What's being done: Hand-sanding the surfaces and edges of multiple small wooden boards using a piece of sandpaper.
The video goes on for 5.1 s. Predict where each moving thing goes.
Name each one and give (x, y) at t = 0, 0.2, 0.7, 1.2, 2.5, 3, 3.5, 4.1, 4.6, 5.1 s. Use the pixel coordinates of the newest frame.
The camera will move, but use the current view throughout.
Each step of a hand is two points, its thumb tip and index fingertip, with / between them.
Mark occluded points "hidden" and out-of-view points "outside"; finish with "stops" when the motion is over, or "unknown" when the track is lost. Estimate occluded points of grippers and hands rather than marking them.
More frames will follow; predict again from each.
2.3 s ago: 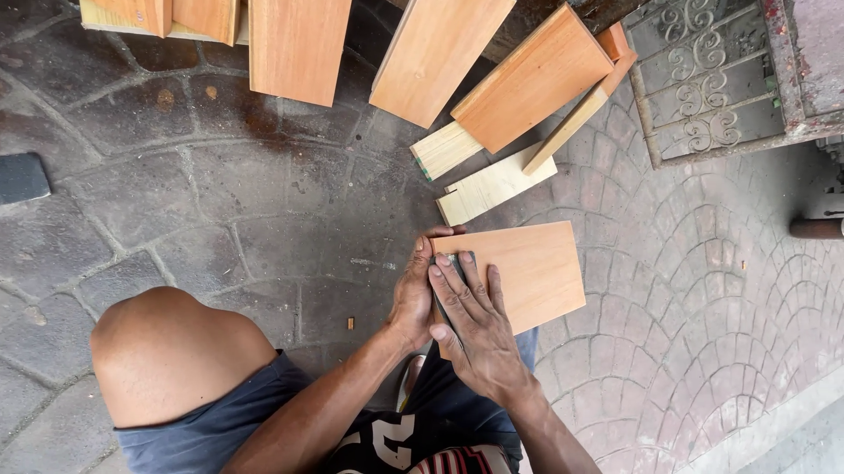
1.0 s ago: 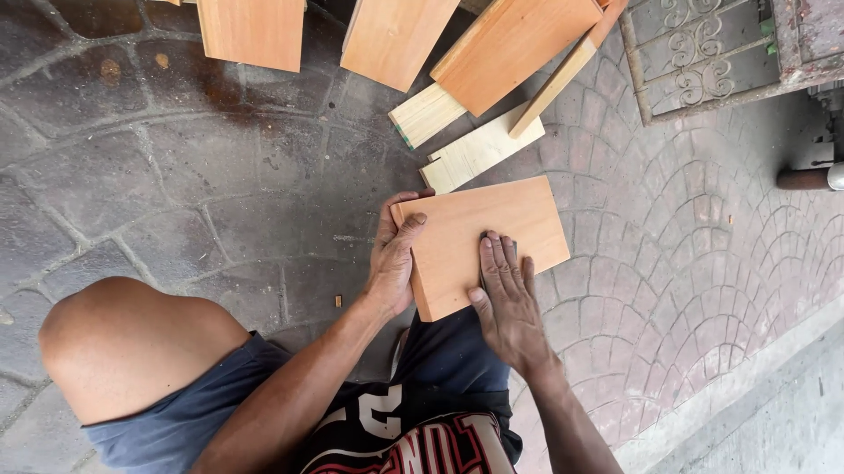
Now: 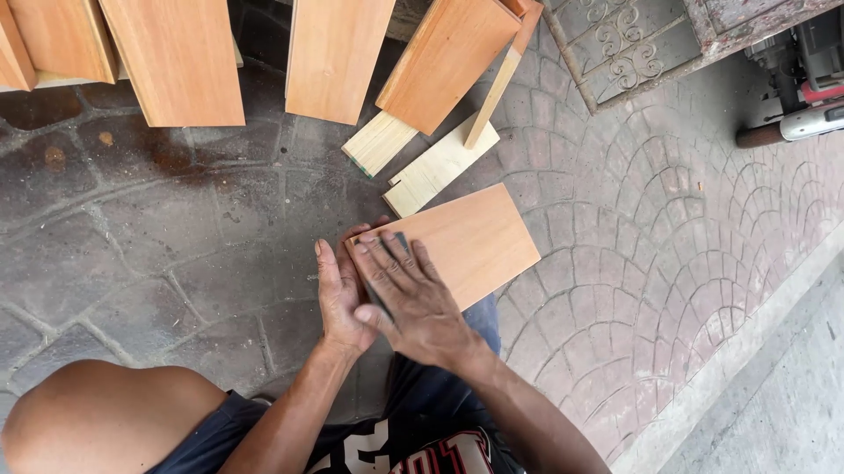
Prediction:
small orange wooden board: (448, 253) (438, 266) (455, 258) (450, 259) (457, 266) (476, 235) (491, 273) (509, 262) (509, 255) (480, 302)
dark gray sandpaper piece: (385, 270) (455, 226) (437, 262) (406, 300) (401, 274) (652, 227) (563, 226) (454, 309) (447, 302) (569, 230)
left hand: (313, 243)/(365, 231) (324, 242)/(371, 228) (381, 234)/(377, 223) (377, 240)/(373, 230) (337, 242)/(374, 236) (423, 281)/(413, 231) (457, 316)/(457, 270) (439, 322)/(437, 295) (430, 314)/(404, 321) (467, 369)/(506, 372)
right hand: (350, 314)/(353, 247) (421, 232)/(439, 194) (407, 300)/(407, 243) (394, 363)/(377, 300) (376, 327)/(373, 259) (647, 230)/(646, 207) (594, 245)/(562, 199) (455, 330)/(448, 291) (440, 321)/(441, 283) (584, 229)/(548, 222)

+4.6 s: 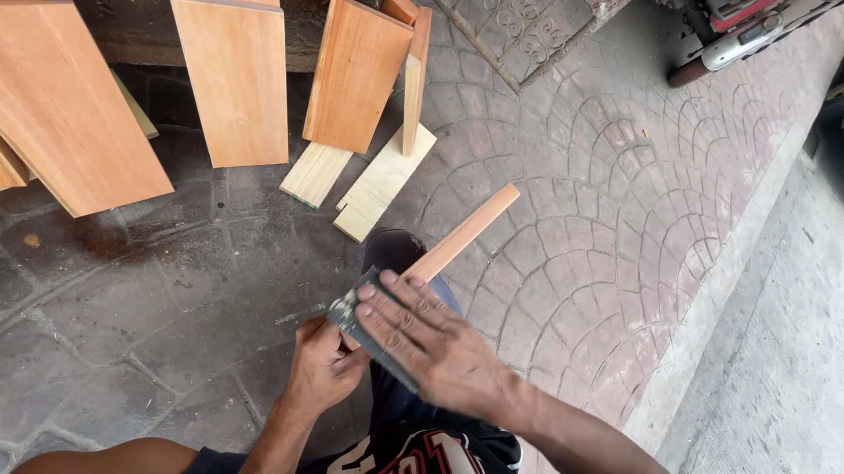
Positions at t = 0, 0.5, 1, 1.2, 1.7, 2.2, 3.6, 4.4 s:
small orange wooden board: (435, 261) (422, 313) (391, 323) (404, 308) (396, 320) (401, 310) (401, 319) (392, 318)
dark gray sandpaper piece: (373, 325) (500, 218) (448, 265) (364, 353) (464, 269) (383, 331) (413, 293) (455, 267)
left hand: (373, 337)/(345, 352) (410, 385)/(444, 378) (324, 307)/(296, 273) (337, 317)/(333, 284) (340, 325)/(334, 298) stops
right hand: (374, 345)/(358, 309) (512, 214)/(480, 215) (441, 274)/(437, 238) (343, 420)/(334, 338) (445, 280)/(452, 244) (364, 380)/(351, 320) (384, 321)/(386, 270) (439, 281)/(447, 245)

